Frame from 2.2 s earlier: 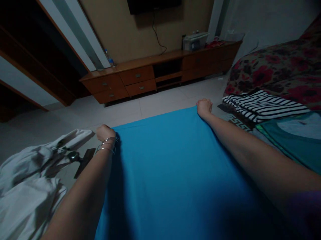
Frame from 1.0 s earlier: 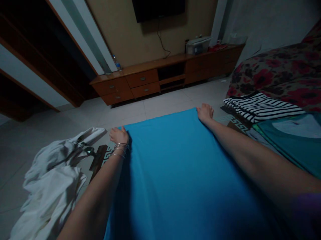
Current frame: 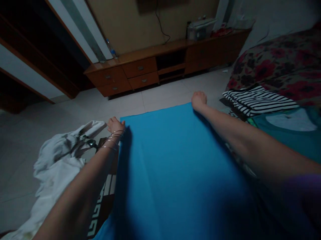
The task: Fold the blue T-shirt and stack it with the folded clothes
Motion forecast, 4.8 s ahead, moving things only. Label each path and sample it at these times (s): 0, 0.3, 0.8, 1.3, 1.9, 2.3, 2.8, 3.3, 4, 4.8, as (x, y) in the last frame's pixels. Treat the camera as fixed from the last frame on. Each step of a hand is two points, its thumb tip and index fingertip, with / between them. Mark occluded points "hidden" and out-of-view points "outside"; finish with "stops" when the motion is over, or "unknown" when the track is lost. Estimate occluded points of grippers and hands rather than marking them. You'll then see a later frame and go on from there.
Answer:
blue T-shirt: (173, 183) (175, 186) (176, 188) (183, 203) (185, 212) outside (190, 233) (181, 211) outside (183, 207)
left hand: (124, 123)/(116, 120) (139, 161)/(130, 150) (123, 189)/(118, 175) outside outside outside outside outside outside outside
right hand: (194, 97)/(194, 97) (167, 147)/(167, 135) (219, 142)/(217, 133) (293, 231)/(295, 223) outside outside outside outside outside (320, 197)/outside

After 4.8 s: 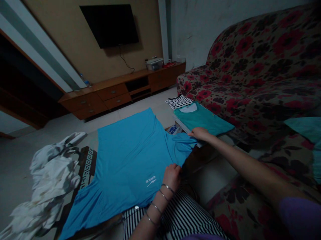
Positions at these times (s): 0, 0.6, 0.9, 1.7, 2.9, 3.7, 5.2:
blue T-shirt: (134, 155) (133, 154) (133, 154) (132, 155) (128, 158) stops
left hand: (177, 174)/(181, 173) (180, 176)/(181, 169) (180, 173)/(182, 168) (192, 169)/(187, 157) (196, 174)/(191, 160) (197, 178)/(191, 165) (168, 154)/(166, 154)
right hand: (189, 135)/(194, 136) (198, 131)/(198, 132) (194, 133)/(197, 135) (197, 139)/(202, 137) (152, 162)/(149, 159) (174, 136)/(173, 137) (175, 136)/(171, 134)

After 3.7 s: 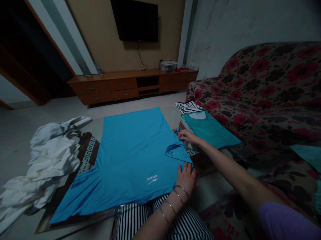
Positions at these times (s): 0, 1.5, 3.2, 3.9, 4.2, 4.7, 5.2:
blue T-shirt: (136, 151) (136, 150) (137, 150) (136, 153) (136, 155) (136, 155) (133, 159)
left hand: (200, 184)/(195, 170) (174, 155)/(171, 154) (173, 155)/(170, 148) (183, 161)/(181, 152) (198, 175)/(188, 160) (139, 192)/(133, 182) (127, 211)/(123, 201)

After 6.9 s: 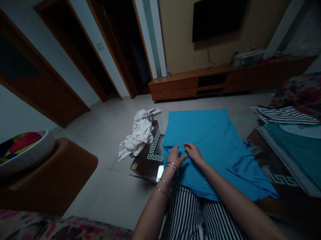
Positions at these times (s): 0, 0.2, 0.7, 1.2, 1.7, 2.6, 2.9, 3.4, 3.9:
blue T-shirt: (206, 148) (206, 148) (204, 146) (204, 146) (203, 142) (198, 148) (197, 147) (203, 146) (210, 145)
left hand: (185, 155)/(180, 148) (181, 169)/(179, 158) (164, 178)/(167, 175) (162, 164)/(164, 156) (174, 159)/(173, 151) (167, 170)/(163, 171) (165, 172)/(164, 174) (173, 172)/(174, 172) (195, 178)/(200, 176)
right hand: (186, 146)/(183, 143) (186, 145)/(183, 143) (164, 144)/(164, 143) (174, 142)/(172, 139) (198, 161)/(196, 152) (167, 142)/(162, 143) (163, 143)/(161, 145) (180, 138)/(177, 139) (199, 142)/(196, 142)

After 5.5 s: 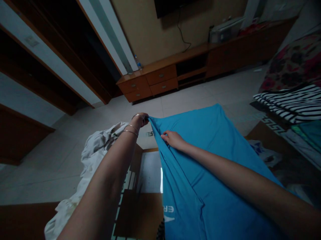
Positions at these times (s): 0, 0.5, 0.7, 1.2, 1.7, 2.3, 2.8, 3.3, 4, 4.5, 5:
blue T-shirt: (206, 170) (207, 170) (207, 168) (206, 173) (216, 187) (237, 230) outside outside (230, 231) outside outside
right hand: (162, 136)/(163, 136) (186, 167)/(180, 156) (192, 176)/(185, 165) (203, 165)/(197, 157) (208, 172)/(202, 159) outside outside outside outside outside outside

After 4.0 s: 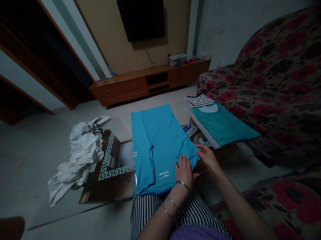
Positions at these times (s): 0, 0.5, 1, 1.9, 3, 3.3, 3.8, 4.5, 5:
blue T-shirt: (160, 143) (152, 147) (152, 150) (150, 143) (151, 142) (149, 141) (150, 142) (151, 144) (150, 144)
left hand: (198, 172)/(189, 158) (188, 179)/(187, 171) (190, 206)/(190, 194) (159, 140)/(159, 140) (150, 146)/(152, 143) (151, 145)/(150, 138) (179, 161)/(174, 147) (178, 164)/(179, 155) (151, 162)/(152, 155)
right hand: (195, 151)/(196, 147) (162, 165)/(156, 163) (161, 182)/(157, 180) (162, 106)/(163, 106) (143, 110)/(143, 110) (143, 106)/(143, 105) (150, 118)/(150, 115) (143, 117)/(143, 115) (148, 140)/(149, 141)

